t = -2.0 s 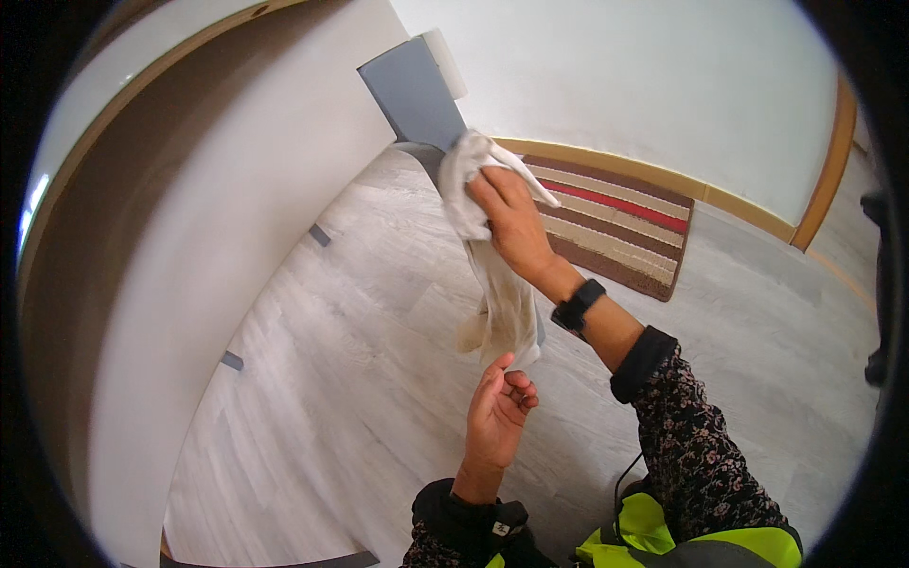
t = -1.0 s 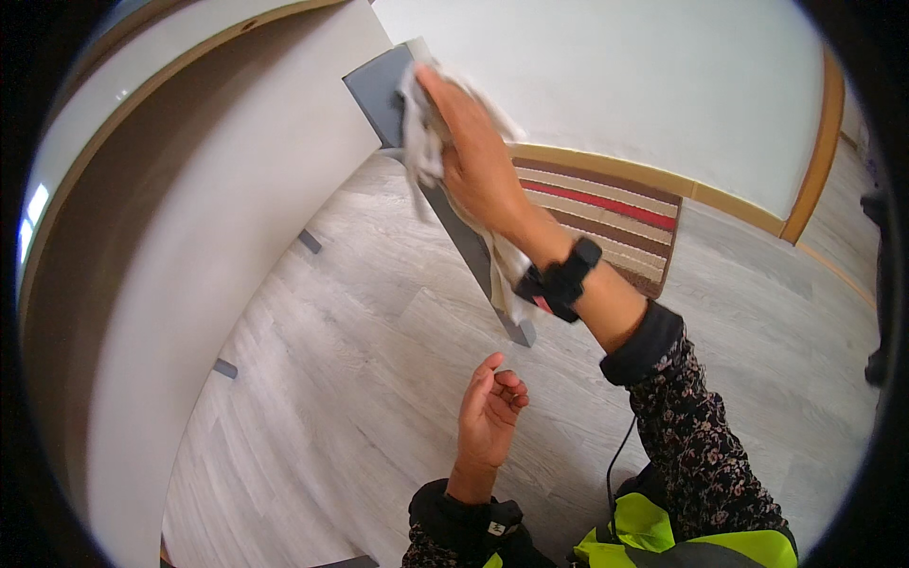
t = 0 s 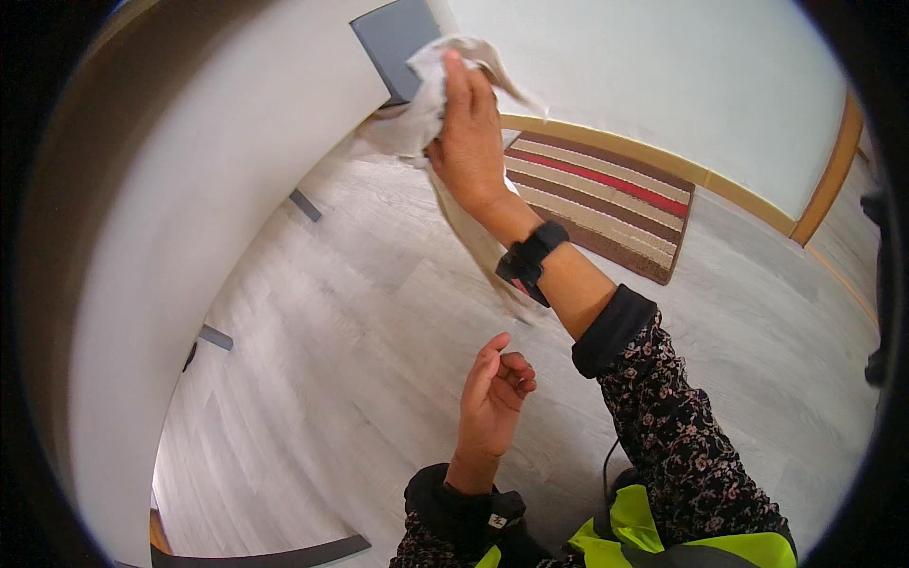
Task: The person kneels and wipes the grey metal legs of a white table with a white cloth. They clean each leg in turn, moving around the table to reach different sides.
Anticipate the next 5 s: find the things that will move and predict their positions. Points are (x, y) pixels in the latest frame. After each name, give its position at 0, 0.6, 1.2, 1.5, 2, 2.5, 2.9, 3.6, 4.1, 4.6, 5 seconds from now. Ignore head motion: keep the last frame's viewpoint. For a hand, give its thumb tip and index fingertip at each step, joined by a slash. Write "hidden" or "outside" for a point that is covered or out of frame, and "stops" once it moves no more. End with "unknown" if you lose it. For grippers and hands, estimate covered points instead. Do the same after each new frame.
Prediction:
white cloth: (429, 121) (488, 225) (472, 307) (502, 351) (475, 358) (523, 365) (528, 335) (526, 317) (517, 355) (502, 370) (516, 346)
left hand: (487, 356)/(505, 337) (481, 350)/(503, 332) (490, 357)/(473, 330) (466, 357)/(480, 331) (419, 357)/(439, 328) (423, 350)/(426, 338) (438, 350)/(449, 337) (506, 376)/(485, 364) (424, 359)/(469, 334) (412, 359)/(460, 336) (447, 357)/(450, 346)
right hand: (431, 128)/(450, 51) (479, 205)/(491, 153) (485, 299)/(466, 242) (514, 333)/(489, 291) (515, 344)/(522, 346) (552, 334)/(550, 326) (544, 270)/(539, 278) (529, 266)/(531, 261) (519, 262)/(519, 273) (510, 333)/(509, 331) (528, 297)/(518, 301)

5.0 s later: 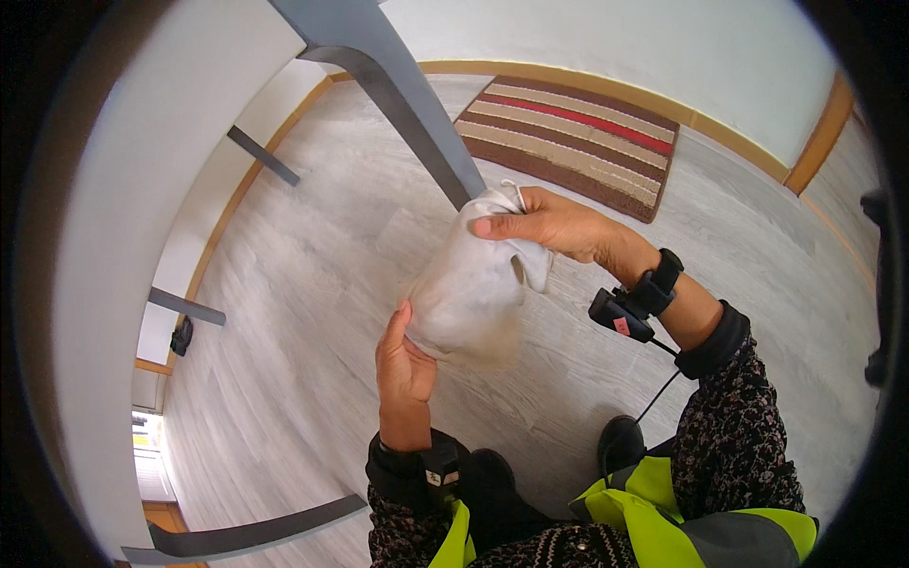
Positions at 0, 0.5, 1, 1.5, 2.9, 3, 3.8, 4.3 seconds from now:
white cloth: (476, 284) (502, 264) (469, 315) (511, 315) (455, 85) (466, 116) (460, 175) (378, 22)
left hand: (406, 301)/(415, 291) (467, 318)/(463, 310) (441, 299)/(439, 281) (483, 317)/(470, 264) (416, 343)/(422, 291) (407, 344)/(418, 292) (365, 338)/(375, 305) (315, 325)/(322, 311)
right hand: (475, 225)/(472, 233) (474, 210)/(511, 222) (488, 228)/(503, 270) (462, 269)/(466, 279) (425, 138)/(433, 104) (446, 164)/(445, 136) (449, 196)/(435, 186) (337, 84)/(362, 28)

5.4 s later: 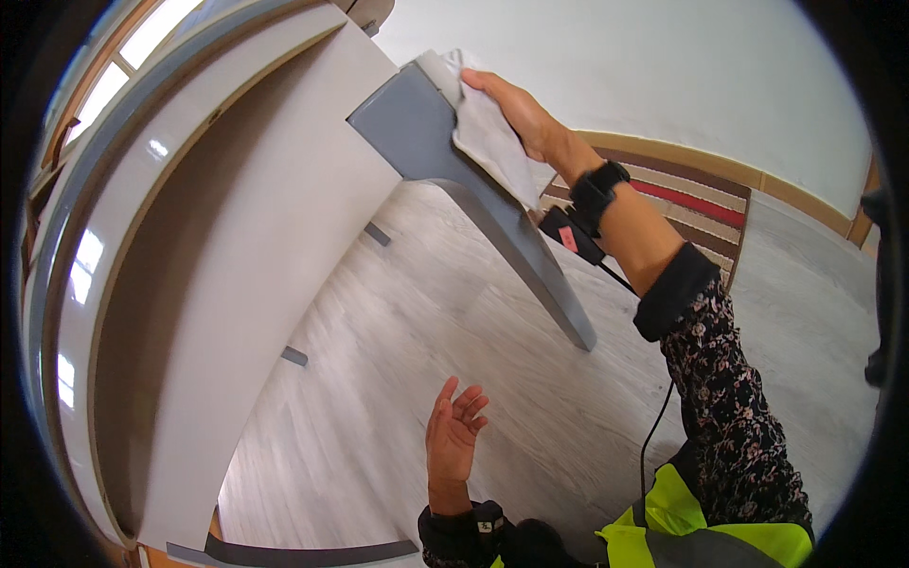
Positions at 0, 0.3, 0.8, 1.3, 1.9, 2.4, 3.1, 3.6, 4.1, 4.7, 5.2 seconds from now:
white cloth: (490, 135) (508, 170) (506, 186) (589, 256) (536, 218) (605, 323) (538, 200) (594, 292) (605, 327) (531, 194) (591, 290)
left hand: (441, 403)/(455, 381) (443, 400)/(455, 378) (457, 389)/(469, 368) (473, 385)/(484, 364) (484, 387)/(493, 368) (485, 391)/(490, 369) (494, 392)/(496, 373) (492, 394)/(494, 373) (483, 405)/(482, 380) (492, 403)/(490, 381) (497, 400)/(498, 377)
right hand: (470, 75)/(452, 98) (487, 89)/(473, 105) (495, 131)/(487, 123) (554, 288)/(562, 269) (505, 256)/(500, 231) (577, 333)/(582, 322) (489, 240)/(497, 216) (560, 315)/(568, 304) (582, 321)/(587, 318) (469, 204)/(485, 168) (557, 313)/(564, 304)

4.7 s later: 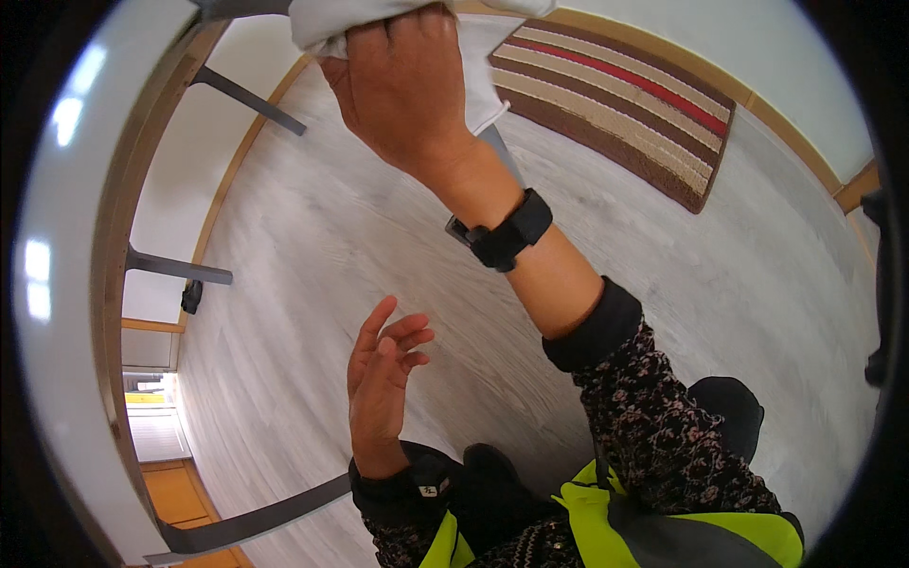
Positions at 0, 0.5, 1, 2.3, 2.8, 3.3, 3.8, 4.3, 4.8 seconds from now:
white cloth: (426, 35) (532, 179) (544, 242) (375, 38) (531, 182) (537, 247) (476, 226) (438, 177) (516, 242)
left hand: (386, 337)/(390, 301) (396, 330)/(400, 294) (374, 338)/(378, 300) (408, 328)/(409, 299) (409, 328)/(412, 295) (386, 348)/(387, 308) (373, 355)/(371, 313) (373, 353)/(373, 311) (390, 343)/(391, 302)
right hand: (326, 59)/(350, 6) (485, 205)/(495, 194) (517, 232)/(520, 238) (304, 65)/(310, 34) (479, 203)/(486, 183) (509, 229)/(509, 230) (481, 209)/(473, 205) (426, 184)/(431, 183) (502, 230)/(499, 224)

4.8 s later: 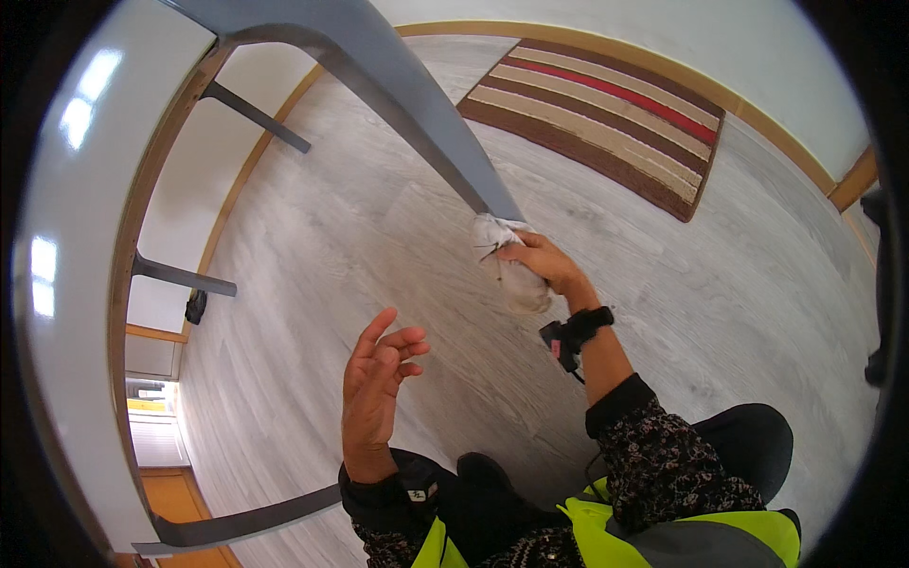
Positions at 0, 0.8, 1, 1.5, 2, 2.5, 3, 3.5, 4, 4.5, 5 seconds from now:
white cloth: (508, 258) (476, 173) (507, 219) (496, 198) (377, 33) (467, 162) (521, 245) (493, 255) (379, 144) (393, 105) (495, 249)
right hand: (495, 248)/(493, 241) (461, 206)/(477, 174) (506, 227)/(518, 202) (501, 184)/(504, 166) (313, 93)/(313, 21) (447, 210)/(455, 169) (517, 250)/(531, 232) (510, 240)/(501, 230) (361, 171)/(363, 155) (395, 154)/(382, 139) (491, 269)/(495, 251)

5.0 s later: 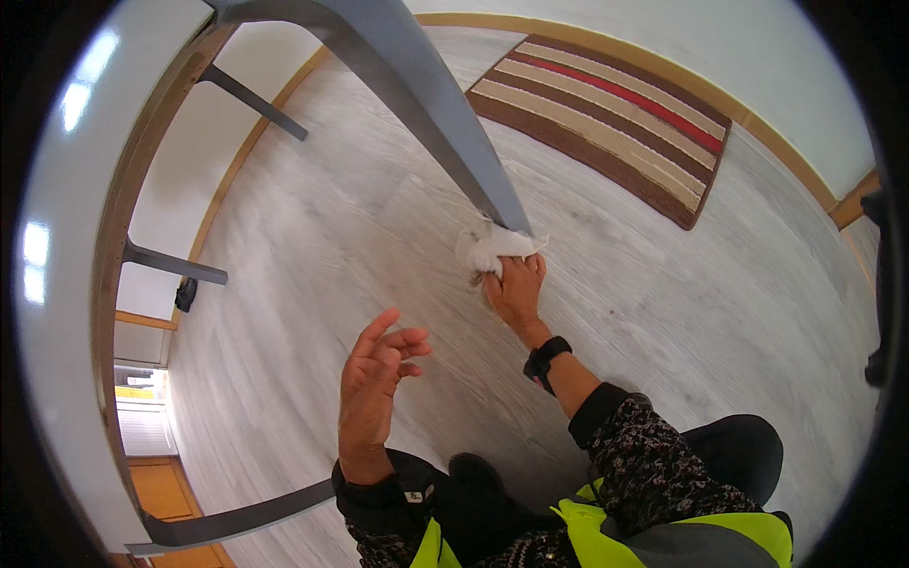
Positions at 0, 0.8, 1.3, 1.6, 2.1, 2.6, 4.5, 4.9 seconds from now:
white cloth: (497, 248) (433, 110) (537, 238) (530, 191) outside (493, 120) (410, 39) (481, 134)
left hand: (393, 347)/(393, 311) (397, 333)/(392, 302) (410, 334)/(409, 303) (427, 332)/(424, 300) (425, 342)/(421, 307) (419, 333)/(420, 300) stops
right hand: (492, 269)/(497, 250) (439, 78)/(445, 93) (538, 209)/(528, 216) (537, 164)/(518, 170) outside (484, 75)/(468, 92) (387, 69)/(382, 43) (466, 181)/(450, 169)

